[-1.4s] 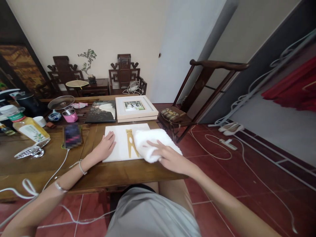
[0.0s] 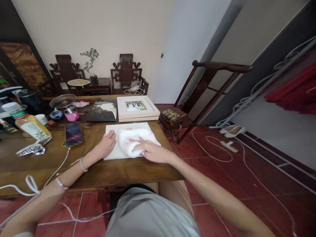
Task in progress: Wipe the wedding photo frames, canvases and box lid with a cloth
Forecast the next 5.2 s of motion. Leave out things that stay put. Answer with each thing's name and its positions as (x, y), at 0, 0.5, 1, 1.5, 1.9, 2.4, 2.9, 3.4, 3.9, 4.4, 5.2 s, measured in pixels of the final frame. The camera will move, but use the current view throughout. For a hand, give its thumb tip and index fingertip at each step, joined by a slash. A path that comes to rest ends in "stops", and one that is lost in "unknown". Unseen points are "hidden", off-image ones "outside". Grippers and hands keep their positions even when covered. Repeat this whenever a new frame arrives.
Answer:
white cloth: (136, 142) (133, 132) (133, 141) (130, 127) (124, 152) (134, 128) (131, 126) (154, 134) (154, 136) (152, 132) (146, 127)
left hand: (116, 141)/(118, 136) (116, 141)/(118, 135) (115, 141)/(117, 136) (113, 134)/(113, 127) (113, 133)/(115, 130) (118, 144)/(118, 135) stops
right hand: (146, 153)/(132, 158) (134, 144)/(124, 144) (140, 154)/(128, 154) (126, 140)/(118, 137) (137, 162)/(125, 173) (138, 135)/(128, 137) (132, 131)/(122, 131) (162, 146)/(153, 146) (165, 148)/(156, 150) (161, 145)/(152, 145) (144, 138)/(133, 136)

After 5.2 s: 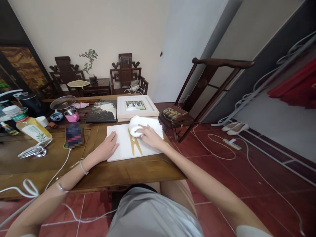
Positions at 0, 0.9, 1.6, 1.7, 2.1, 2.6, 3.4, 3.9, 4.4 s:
white cloth: (145, 126) (136, 127) (138, 131) (138, 128) (128, 147) (138, 134) (136, 125) (155, 138) (153, 137)
left hand: (118, 144)/(118, 136) (118, 144)/(118, 136) (118, 143)/(118, 136) (118, 143)/(118, 135) (114, 133)/(113, 127) (118, 142)/(117, 134) stops
right hand: (143, 137)/(133, 135) (135, 139)/(125, 137) (138, 143)/(128, 141) (135, 139)/(126, 136) (137, 162)/(124, 168) (144, 144)/(133, 146) (137, 131)/(128, 131) (164, 149)/(154, 151) (160, 146)/(151, 148)

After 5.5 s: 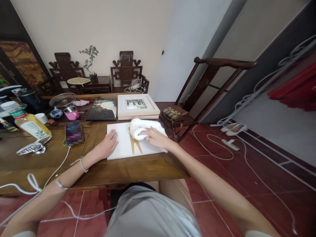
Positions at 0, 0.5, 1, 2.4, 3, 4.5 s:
white cloth: (146, 128) (142, 147) (136, 131) (121, 124) (148, 124) (142, 139)
right hand: (146, 138)/(136, 138) (147, 165)/(135, 167) (136, 143)/(127, 141) (122, 127)/(113, 129) (152, 132)/(144, 132) (149, 151)/(138, 155)

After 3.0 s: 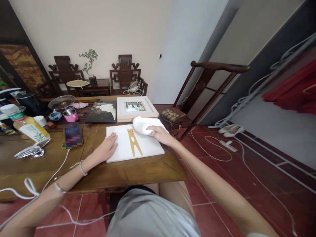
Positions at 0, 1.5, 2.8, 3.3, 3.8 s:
white cloth: (147, 126) (141, 141) (157, 130) (156, 131) (144, 138)
left hand: (118, 144)/(119, 137) (118, 144)/(118, 136) (114, 137)/(110, 130) (107, 129)/(107, 127) (98, 124)/(100, 121)
right hand: (151, 134)/(143, 134) (148, 153)/(138, 157) (164, 140)/(159, 140) (162, 140)/(157, 141) (137, 158)/(133, 153)

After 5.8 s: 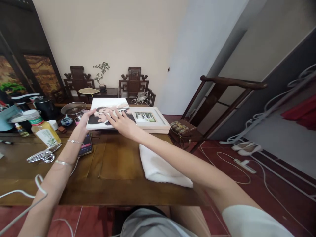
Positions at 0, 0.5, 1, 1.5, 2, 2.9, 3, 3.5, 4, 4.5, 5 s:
white cloth: (160, 169) (160, 169) (160, 169) (160, 169) (160, 169) (160, 169) (160, 169) (160, 169) (167, 155) (165, 157) (175, 146)
white wedding photo panel with gold back stand: (111, 114) (110, 111) (110, 108) (109, 104) (106, 115) (112, 123) (112, 122) (114, 122) stops
dark wedding photo panel of bride in gown: hidden (109, 124) (107, 121) (104, 128) (106, 175) (115, 176) (114, 176) (113, 171) (110, 173) (114, 175) (122, 184)
left hand: (96, 109)/(101, 109) (108, 126)/(106, 125) (109, 121)/(107, 120) (101, 133)/(99, 131) (90, 191)/(85, 183) (101, 199)/(93, 189) (101, 199)/(93, 189) (98, 191)/(94, 186) (96, 189)/(85, 188) (96, 189)/(90, 186) (99, 187)/(93, 185)
right hand: (120, 122)/(107, 115) (119, 117)/(108, 111) (119, 114)/(107, 107) (120, 111)/(107, 103) (113, 118)/(103, 114) (115, 129)/(108, 124) (115, 130)/(109, 124) (116, 133)/(109, 127) (161, 175)/(154, 156) (171, 178)/(155, 165) (187, 165)/(180, 150)

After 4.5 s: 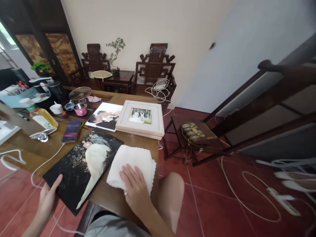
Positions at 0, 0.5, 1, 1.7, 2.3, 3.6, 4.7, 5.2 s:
white cloth: (132, 167) (137, 163) (135, 163) (145, 153) (133, 181) (138, 147) (136, 152) (134, 172)
dark wedding photo panel of bride in gown: (86, 167) (86, 177) (102, 165) (117, 161) (116, 163) (118, 162) (117, 162) (115, 159)
left hand: (65, 175)/(63, 170) (62, 176)/(65, 171) (86, 147)/(89, 144) (99, 142)/(96, 137) (94, 159)/(98, 150) (98, 157)/(103, 145) stops
right hand: (131, 187)/(118, 172) (143, 185)/(139, 169) (138, 179)/(133, 168) (141, 168)/(132, 161) (137, 206)/(123, 202) (137, 161)/(128, 156) (134, 168)/(124, 162) (137, 194)/(124, 190)

